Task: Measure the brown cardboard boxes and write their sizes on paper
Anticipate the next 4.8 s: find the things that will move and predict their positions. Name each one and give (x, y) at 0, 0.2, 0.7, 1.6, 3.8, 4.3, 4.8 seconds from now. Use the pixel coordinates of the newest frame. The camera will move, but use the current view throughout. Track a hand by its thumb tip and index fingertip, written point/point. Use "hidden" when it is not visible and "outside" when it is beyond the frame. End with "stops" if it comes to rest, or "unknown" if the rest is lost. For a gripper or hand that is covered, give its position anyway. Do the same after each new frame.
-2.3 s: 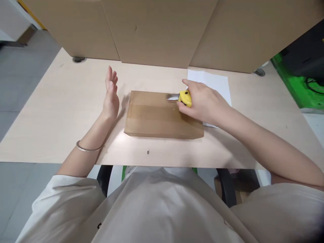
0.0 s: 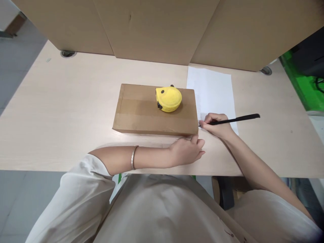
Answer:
brown cardboard box: (156, 109) (156, 109) (156, 109) (156, 109) (158, 115) (175, 123) (177, 128)
yellow tape measure: (169, 99) (169, 99) (169, 99) (169, 99) (213, 76) (193, 74) (210, 60)
black pen: (231, 120) (233, 120) (231, 119) (230, 118) (193, 116) stops
right hand: (194, 122)/(208, 126) (197, 122)/(211, 126) (195, 123)/(209, 127) (197, 124)/(207, 127) (199, 57)/(189, 76) (207, 46)/(182, 70) (207, 48)/(191, 60)

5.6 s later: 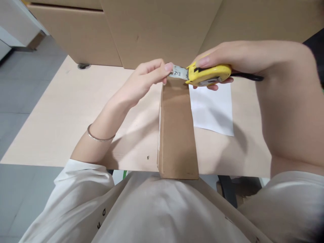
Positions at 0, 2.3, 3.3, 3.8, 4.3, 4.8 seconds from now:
brown cardboard box: (177, 128) (174, 136) (174, 136) (174, 136) (174, 136) (168, 127)
yellow tape measure: (209, 74) hidden (211, 96) (210, 98) (208, 99) (209, 101)
left hand: (170, 64)/(158, 81) (155, 113)/(152, 116) (154, 99)/(155, 101) (154, 98)/(154, 101) (150, 110)/(142, 98) (145, 155)/(143, 138)

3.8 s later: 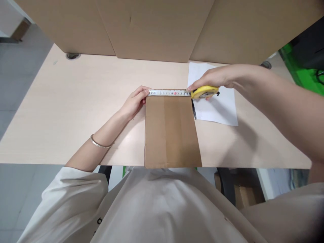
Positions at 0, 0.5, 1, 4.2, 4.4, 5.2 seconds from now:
brown cardboard box: (172, 130) (172, 130) (166, 121) (162, 125) stops
yellow tape measure: (209, 89) (208, 90) (209, 93) hidden (216, 106) (145, 108)
left hand: (150, 91)/(150, 94) (146, 102)/(138, 90) (143, 151)/(140, 133) (131, 101)/(133, 102) (132, 102)/(134, 99) (92, 90)/(102, 85)

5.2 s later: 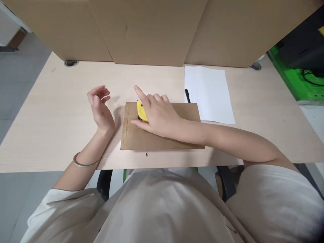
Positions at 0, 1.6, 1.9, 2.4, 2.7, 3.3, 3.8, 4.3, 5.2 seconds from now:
black pen: (188, 97) (236, 88) (244, 106) (260, 145) (246, 126) (216, 84) (214, 84) (215, 83) (213, 87)
white sheet of paper: (209, 93) (210, 92) (210, 109) (211, 151) (189, 151) (193, 155) stops
left hand: (92, 96)/(102, 90) (160, 149)/(164, 146) (163, 155)/(169, 146) (183, 163)/(189, 141) (184, 163)/(187, 135) (185, 166)/(191, 135) stops
right hand: (133, 118)/(133, 92) (224, 92)/(228, 94) unknown

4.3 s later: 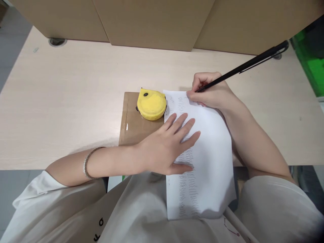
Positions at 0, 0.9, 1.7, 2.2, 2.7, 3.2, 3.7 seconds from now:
black pen: (240, 69) (238, 74) (225, 67) (238, 103) (255, 88) (259, 89) (244, 86)
white sheet of paper: (200, 154) (200, 154) (200, 154) (203, 157) (232, 128) (237, 132) (244, 132)
left hand: (189, 165)/(198, 134) (189, 167)/(198, 135) (189, 166)/(199, 135) (190, 164)/(200, 133) (170, 157)/(181, 136) (157, 140)/(181, 134) (160, 140)/(181, 134)
right hand: (179, 99)/(197, 92) (178, 97)/(197, 96) (211, 77)/(233, 99) (231, 109)/(230, 119) (248, 100)/(238, 104) (252, 101)/(241, 104) (241, 96)/(236, 103)

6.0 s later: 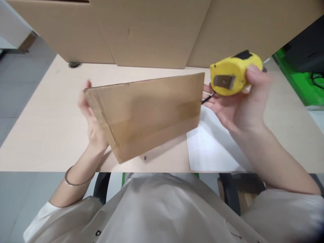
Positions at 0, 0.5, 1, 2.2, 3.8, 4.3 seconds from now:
brown cardboard box: (149, 113) (161, 112) (166, 116) (166, 116) hidden (161, 131)
yellow tape measure: (235, 74) (191, 65) (206, 54) (203, 63) (196, 88) hidden
right hand: (229, 64)/(204, 74) (194, 51)/(176, 70) (200, 58)/(189, 54) (186, 58)/(186, 72) (176, 84)/(179, 89) unknown

